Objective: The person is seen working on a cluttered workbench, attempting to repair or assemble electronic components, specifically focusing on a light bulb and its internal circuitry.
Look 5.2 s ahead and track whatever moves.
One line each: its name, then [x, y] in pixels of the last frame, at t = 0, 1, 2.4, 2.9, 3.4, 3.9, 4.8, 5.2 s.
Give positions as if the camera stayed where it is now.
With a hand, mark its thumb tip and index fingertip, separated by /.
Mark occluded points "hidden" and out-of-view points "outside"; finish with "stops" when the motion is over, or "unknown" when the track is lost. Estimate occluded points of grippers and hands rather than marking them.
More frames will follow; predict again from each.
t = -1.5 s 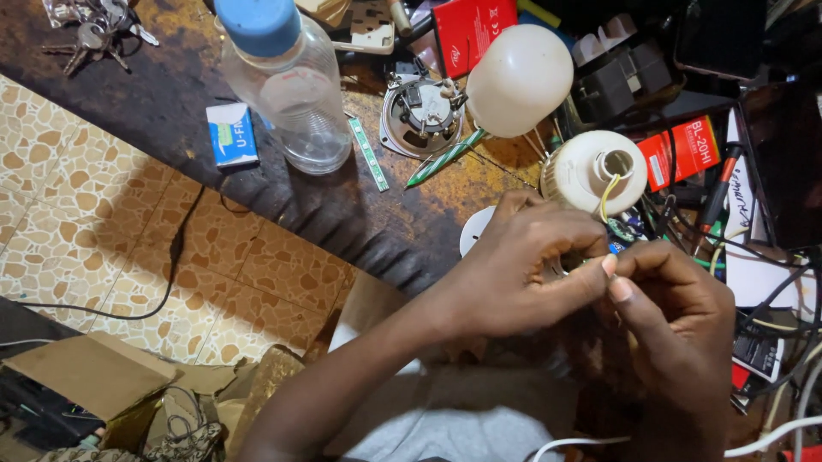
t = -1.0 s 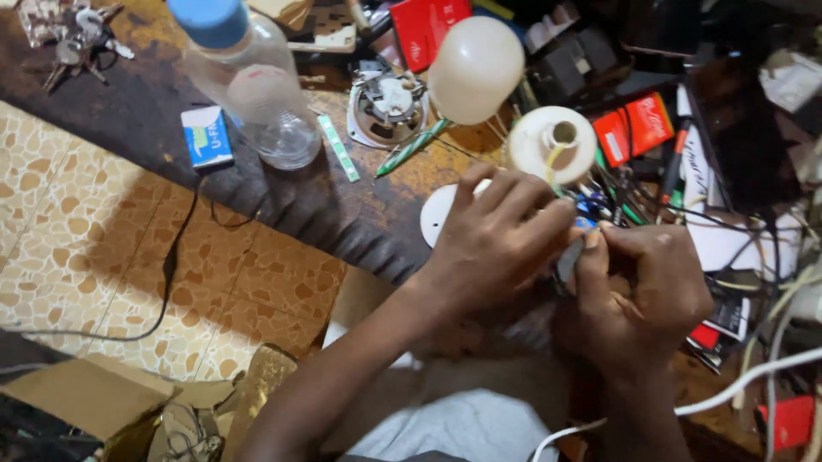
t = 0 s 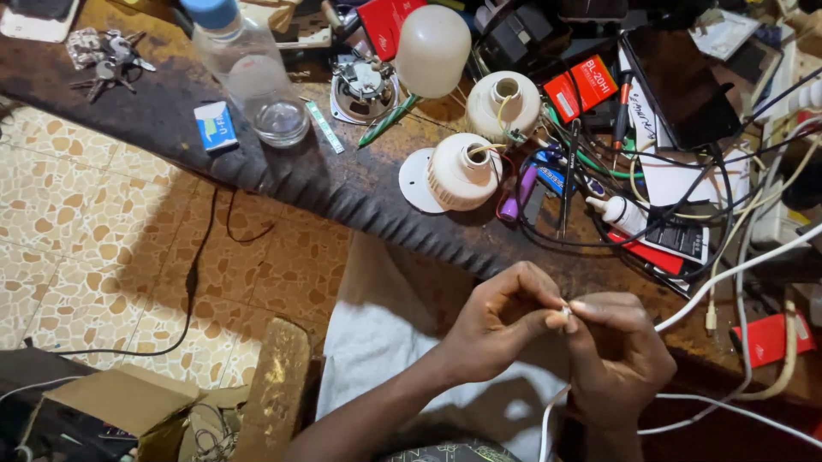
tiny metal connector: [565, 311] [535, 267] [540, 253] [541, 263] [536, 252] [541, 252] [535, 246] [538, 245]
black tweezers: [568, 180] [570, 169] [634, 262] [620, 274] [612, 285] [611, 269] [613, 286] [612, 278]
left hand: [560, 316]/[550, 308] [532, 271]/[529, 279] [538, 254]/[531, 263] [539, 265]/[536, 267] [532, 254]/[534, 258] [531, 253]/[537, 256] stops
right hand: [570, 315]/[580, 311] [552, 214]/[572, 224] [605, 279]/[598, 274] [580, 280]/[570, 278] [569, 281]/[569, 280] stops

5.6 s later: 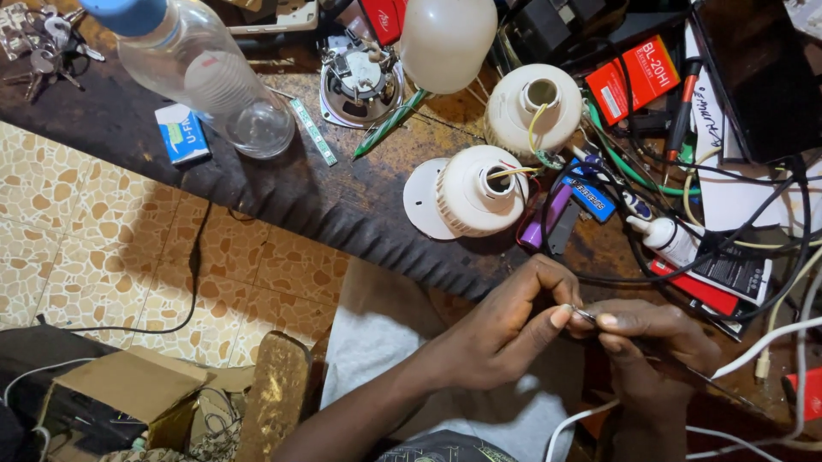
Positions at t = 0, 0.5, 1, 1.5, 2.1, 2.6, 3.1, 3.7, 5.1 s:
tiny metal connector: [572, 307] [575, 307] [577, 307] [580, 303] [566, 290] hidden hidden [576, 286] [575, 280]
black tweezers: [668, 361] [670, 359] [673, 353] [673, 351] [674, 335] [682, 377] [654, 335] [597, 305] [598, 314]
left hand: [562, 311]/[567, 309] [564, 313]/[569, 311] [568, 311]/[572, 309] [569, 309]/[575, 305] [556, 291]/[566, 295] [559, 288]/[565, 296] [564, 288]/[567, 289] [568, 290]/[570, 289] [561, 287]/[568, 283]
right hand: [607, 335]/[608, 321] [607, 341]/[608, 321] [619, 341]/[612, 326] [625, 342]/[619, 324] [645, 330]/[658, 303] [641, 362]/[644, 321] [677, 372]/[650, 333] [594, 316]/[591, 303] [614, 297]/[591, 295]

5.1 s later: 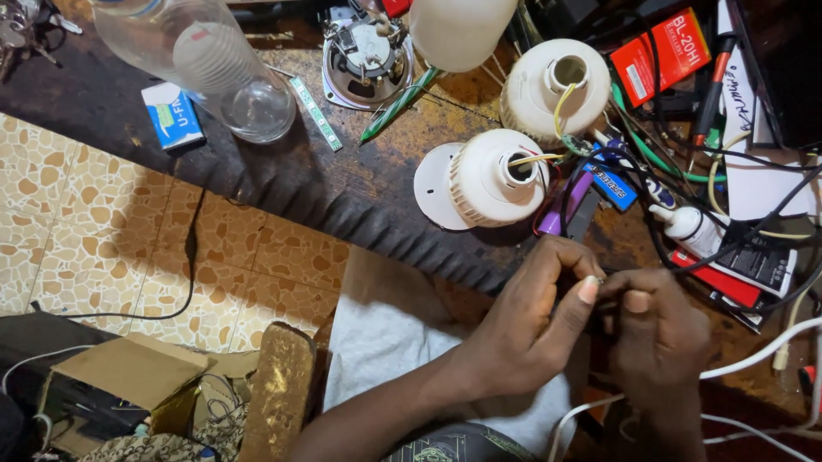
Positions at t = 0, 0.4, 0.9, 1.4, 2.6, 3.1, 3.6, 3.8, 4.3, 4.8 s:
tiny metal connector: [600, 278] [598, 275] [595, 280] [601, 295] [604, 290] [590, 267] [645, 239] [672, 179] [637, 186] [611, 183]
black tweezers: [614, 308] [672, 308] [670, 306] [684, 334] [653, 192] [664, 218] [677, 250] [683, 266] hidden hidden
white bulb housing with LED disc: [495, 178] [495, 178] [495, 178] [495, 178] [495, 178] [495, 178] [495, 178] [495, 178] [495, 178] [523, 186]
small round green circuit board: hidden hidden hidden hidden hidden hidden hidden hidden [574, 184] [582, 169]
left hand: [586, 286]/[591, 280] [588, 279]/[592, 281] [588, 282]/[593, 284] [591, 284]/[604, 295] [595, 287]/[592, 299] [590, 287]/[584, 282] [616, 283]/[580, 257] [604, 214]/[590, 135] [567, 191]/[581, 166] [586, 199]/[595, 143]
right hand: [636, 293]/[608, 289] [622, 302]/[625, 287] [602, 294]/[619, 286] [602, 298]/[621, 296] [652, 218]/[668, 166] [604, 285]/[603, 265] [658, 245]/[660, 242] [686, 190]/[684, 170] [645, 189]/[633, 168] [623, 187]/[624, 169]

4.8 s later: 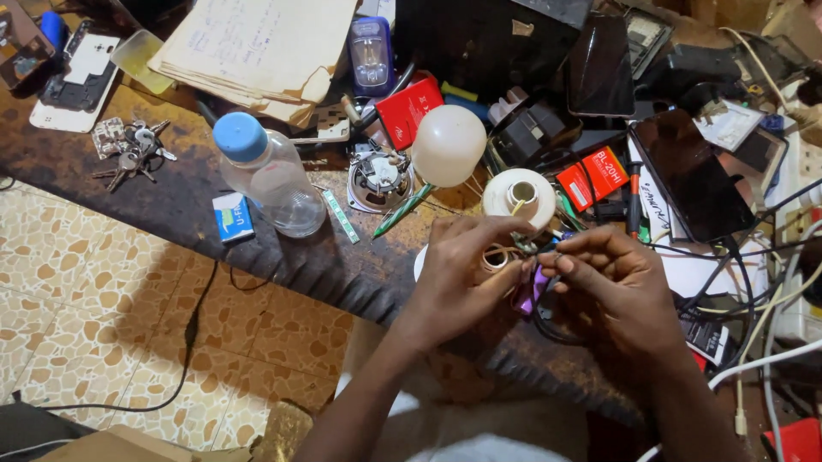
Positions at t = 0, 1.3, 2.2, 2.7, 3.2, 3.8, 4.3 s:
tiny metal connector: [552, 258] [546, 271] [550, 282] [559, 288] [563, 291] [575, 305] [567, 299]
white bulb housing with LED disc: [491, 261] [494, 270] [496, 274] [503, 284] [501, 285] [502, 292] [500, 293]
small round green circuit board: [524, 246] [541, 261] [540, 275] [545, 281] [547, 282] [555, 295] [547, 291]
left hand: [530, 267]/[530, 229] [530, 266]/[528, 262] [526, 271]/[529, 269] [532, 285]/[533, 271] [529, 286]/[531, 269] [528, 295]/[536, 276] [526, 293]/[527, 275]
right hand: [560, 260]/[560, 248] [550, 278]/[559, 263] [548, 288]/[555, 294] [565, 295]/[567, 297] [571, 300]/[576, 299] [578, 309]/[590, 310] [569, 301]/[573, 304]

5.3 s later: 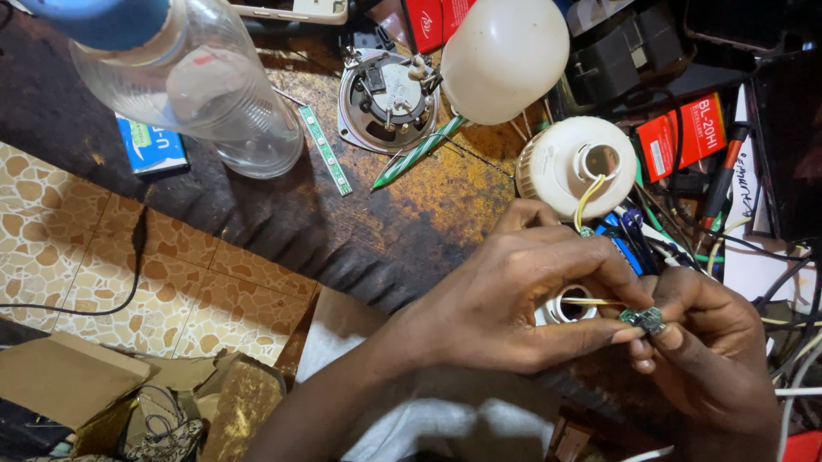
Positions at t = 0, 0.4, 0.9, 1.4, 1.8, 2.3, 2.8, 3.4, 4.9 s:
tiny metal connector: [654, 323] [650, 324] [646, 324] [642, 325] [638, 334] [641, 337] [646, 343] hidden [704, 320]
white bulb housing with LED disc: [568, 305] [562, 302] [566, 309] [572, 314] hidden hidden hidden hidden [466, 211]
small round green circuit board: [643, 320] [623, 300] hidden hidden hidden hidden hidden hidden [547, 208]
left hand: [628, 337]/[636, 308] [625, 307]/[633, 285] [621, 313]/[637, 300] [637, 311]/[637, 303] [641, 320]/[649, 305] [635, 321]/[644, 311] [652, 330]/[639, 317] [647, 336]/[666, 316] [540, 317]/[564, 316]
right hand: [663, 331]/[657, 329] [640, 299]/[640, 279] [648, 294]/[641, 292] [652, 323]/[635, 328] [644, 342]/[629, 330] [644, 344]/[628, 333] [658, 347]/[636, 350] [660, 344]/[646, 347] [723, 330]/[704, 332]

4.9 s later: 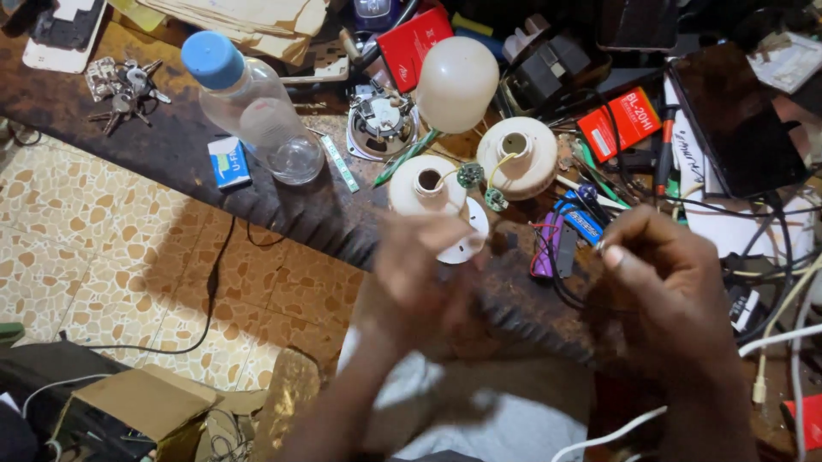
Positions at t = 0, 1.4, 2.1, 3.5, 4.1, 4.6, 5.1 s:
tiny metal connector: [600, 248] [556, 309] [561, 303] [547, 340] hidden hidden hidden
left hand: [470, 254]/[468, 237] [550, 312]/[545, 299] [551, 304]/[551, 295] [546, 347]/[535, 329] [506, 344]/[502, 330] [512, 326]/[507, 314] [511, 343]/[502, 330]
right hand: [609, 251]/[607, 260] [561, 302]/[561, 322] [561, 291]/[570, 318] [553, 341]/[553, 353] [798, 446]/[801, 426] unknown

